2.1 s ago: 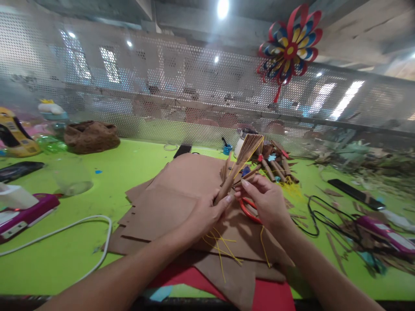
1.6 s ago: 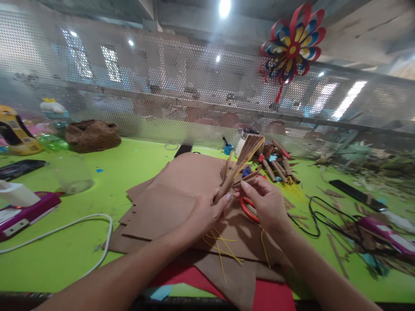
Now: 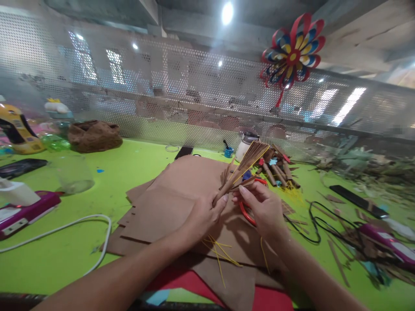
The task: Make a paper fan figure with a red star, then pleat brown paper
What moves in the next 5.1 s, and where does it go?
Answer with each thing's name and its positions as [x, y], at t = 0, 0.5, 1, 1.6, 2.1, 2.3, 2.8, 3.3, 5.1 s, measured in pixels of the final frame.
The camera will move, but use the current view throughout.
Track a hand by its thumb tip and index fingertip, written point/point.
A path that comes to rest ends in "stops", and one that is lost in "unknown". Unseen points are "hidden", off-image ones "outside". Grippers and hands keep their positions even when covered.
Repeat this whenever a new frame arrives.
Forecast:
pleated brown paper fan figure: [236, 175] [236, 175] [237, 175] [234, 173] [231, 172] [224, 168] [211, 169] [207, 173] hidden
left hand: [228, 197]/[229, 204] [228, 198]/[229, 205] [228, 198]/[229, 205] [230, 198]/[229, 204] [222, 194]/[226, 201] [222, 190]/[225, 195] [216, 183]/[216, 188] [212, 182]/[210, 187] unknown
right hand: [241, 189]/[238, 190] [242, 190]/[238, 190] [242, 189]/[239, 190] [243, 189]/[239, 189] [245, 187]/[239, 190] [240, 188]/[237, 191] [234, 190]/[234, 196] [239, 185]/[239, 198] [180, 270]/[183, 266]

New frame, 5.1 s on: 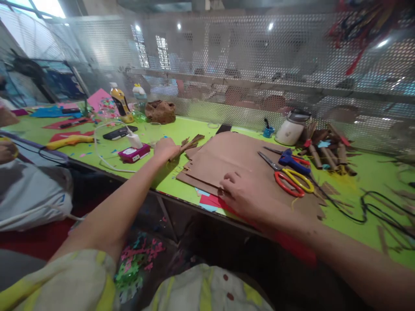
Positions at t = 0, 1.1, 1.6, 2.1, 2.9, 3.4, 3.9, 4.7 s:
large red paper sheet: hidden [258, 213] [258, 213] [258, 213] [258, 213] [258, 213] [261, 193] [263, 215]
stack of brown paper sheets: [237, 168] [232, 161] [236, 160] [233, 159] [237, 164] [237, 157] [238, 156] [233, 163]
right hand: [224, 192]/[224, 193] [230, 181]/[229, 185] [230, 180]/[230, 183] [232, 181]/[230, 183] [262, 202]/[251, 186] [302, 245]/[288, 224] [308, 202]/[301, 209] [307, 244]/[297, 240]

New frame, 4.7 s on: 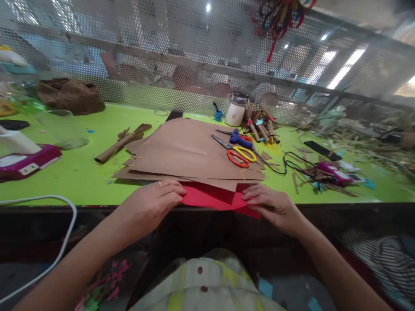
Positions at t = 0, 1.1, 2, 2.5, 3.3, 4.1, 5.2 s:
large red paper sheet: [217, 197] [237, 239] [203, 172] [200, 163] [199, 159] [194, 158] [193, 156]
left hand: [175, 202]/[183, 204] [165, 208]/[175, 200] [163, 189]/[175, 188] [165, 182]/[175, 183] [187, 181]/[196, 181] [175, 180]/[181, 182] [170, 162]/[167, 167]
right hand: [254, 207]/[247, 208] [297, 216]/[297, 216] [244, 187]/[237, 185] [242, 178]/[235, 180] [239, 172]/[230, 159] [229, 178]/[223, 179] [220, 165]/[223, 169]

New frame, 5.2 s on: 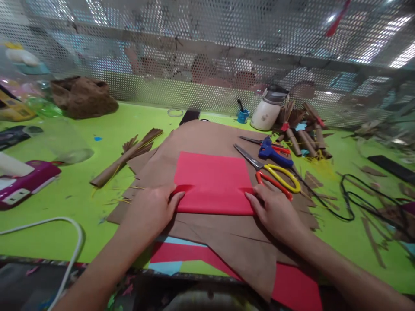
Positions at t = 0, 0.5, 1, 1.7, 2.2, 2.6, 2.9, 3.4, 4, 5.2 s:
left hand: [182, 192]/[178, 193] [183, 194]/[175, 194] [178, 198]/[189, 198] [224, 253]/[220, 211] [225, 249]/[220, 212] [229, 251]/[222, 212] [229, 251]/[222, 213] [226, 247]/[220, 213] [214, 252]/[213, 215] [196, 253]/[181, 212]
right hand: [250, 196]/[254, 202] [249, 195]/[252, 199] [251, 195]/[249, 185] [254, 199]/[247, 190] [254, 198]/[248, 191] [254, 197]/[247, 192] [258, 201]/[250, 195] [227, 245]/[224, 221] [235, 244]/[235, 221] [246, 246]/[244, 223]

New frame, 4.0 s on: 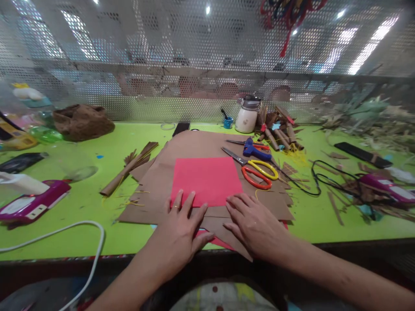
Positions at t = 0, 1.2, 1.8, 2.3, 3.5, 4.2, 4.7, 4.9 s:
red paper strip: hidden hidden hidden hidden [201, 206] [205, 215] [224, 218] [223, 216]
left hand: [210, 233]/[207, 206] [195, 236]/[180, 207] [184, 235]/[175, 211] [181, 233]/[177, 213] [169, 221]/[178, 202] [173, 224]/[178, 203] [193, 210]/[191, 204] [207, 198]/[203, 199]
right hand: [226, 225]/[225, 209] [234, 225]/[233, 208] [203, 197]/[206, 196] [180, 194]/[176, 196] [191, 224]/[195, 223] [211, 237]/[209, 241] [246, 239]/[243, 248] [239, 240]/[229, 241]

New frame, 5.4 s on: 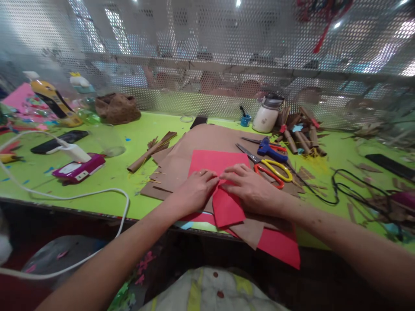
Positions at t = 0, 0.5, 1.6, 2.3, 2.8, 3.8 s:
large red paper sheet: [221, 165] [222, 170] [222, 171] [196, 159] [215, 186] [242, 226]
red paper strip: [228, 204] [259, 234] outside [247, 217] [242, 176] [242, 176]
stack of brown paper sheets: [217, 169] [217, 169] [217, 169] [217, 169] [209, 156] [212, 157]
left hand: [215, 188]/[221, 183] [210, 186]/[220, 178] [212, 190]/[221, 176] [163, 170]/[171, 156] unknown
right hand: [230, 194]/[219, 189] [268, 232]/[250, 223] [345, 167]/[354, 168] [269, 227]/[243, 203] [259, 186]/[250, 186] [259, 185]/[252, 187]

